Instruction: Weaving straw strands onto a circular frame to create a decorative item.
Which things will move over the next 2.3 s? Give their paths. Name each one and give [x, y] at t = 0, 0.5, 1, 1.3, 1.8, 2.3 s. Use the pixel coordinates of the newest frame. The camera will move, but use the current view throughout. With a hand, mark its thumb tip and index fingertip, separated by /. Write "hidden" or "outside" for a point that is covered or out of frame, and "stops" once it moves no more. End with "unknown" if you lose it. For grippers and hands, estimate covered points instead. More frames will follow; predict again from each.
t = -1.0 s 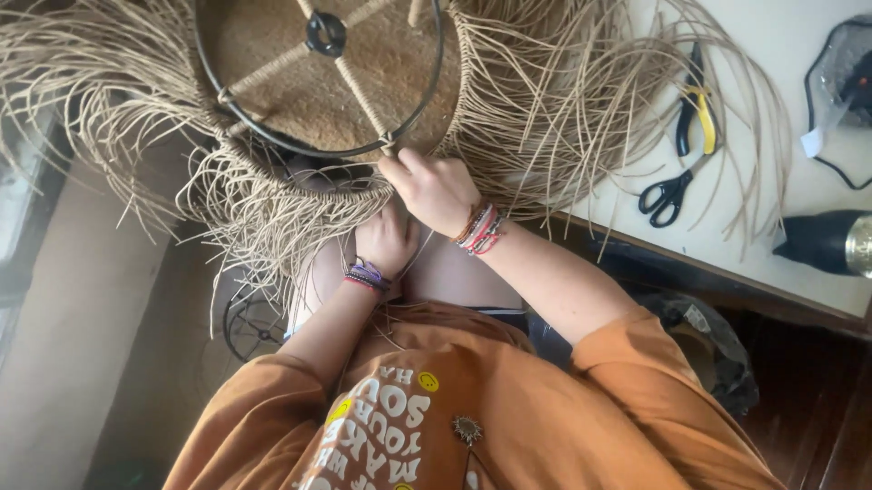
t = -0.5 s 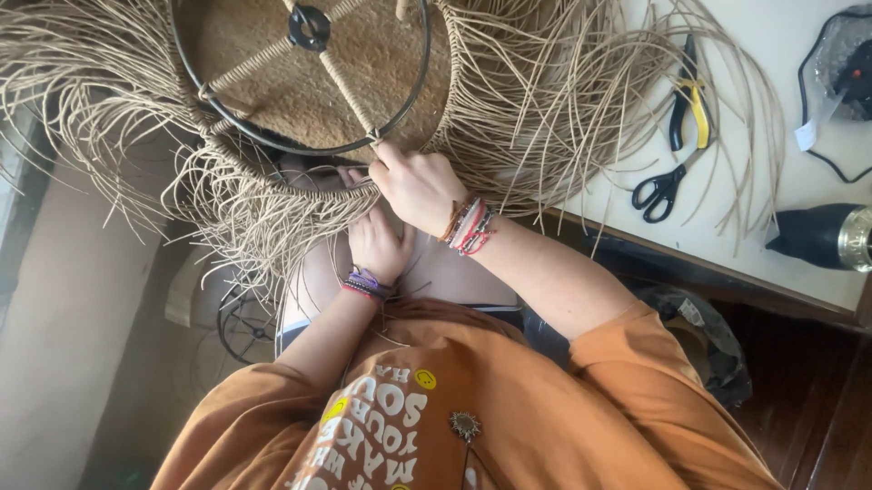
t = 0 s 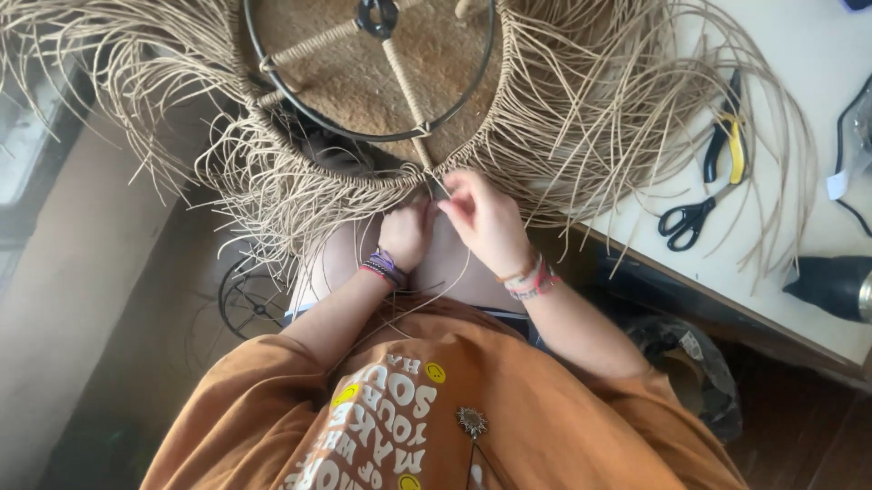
single straw strand: [439, 191] [446, 211] [449, 208] [434, 225] [393, 128] [443, 199]
left hand: [437, 206]/[427, 212] [447, 231]/[443, 239] [454, 210]/[443, 203] [408, 216]/[397, 216] [420, 195]/[439, 212] [326, 95]/[336, 137]
right hand: [441, 204]/[445, 179] [456, 237]/[446, 220] [462, 207]/[449, 209] [459, 205]/[447, 209] [447, 212]/[437, 208] [450, 212]/[451, 223]

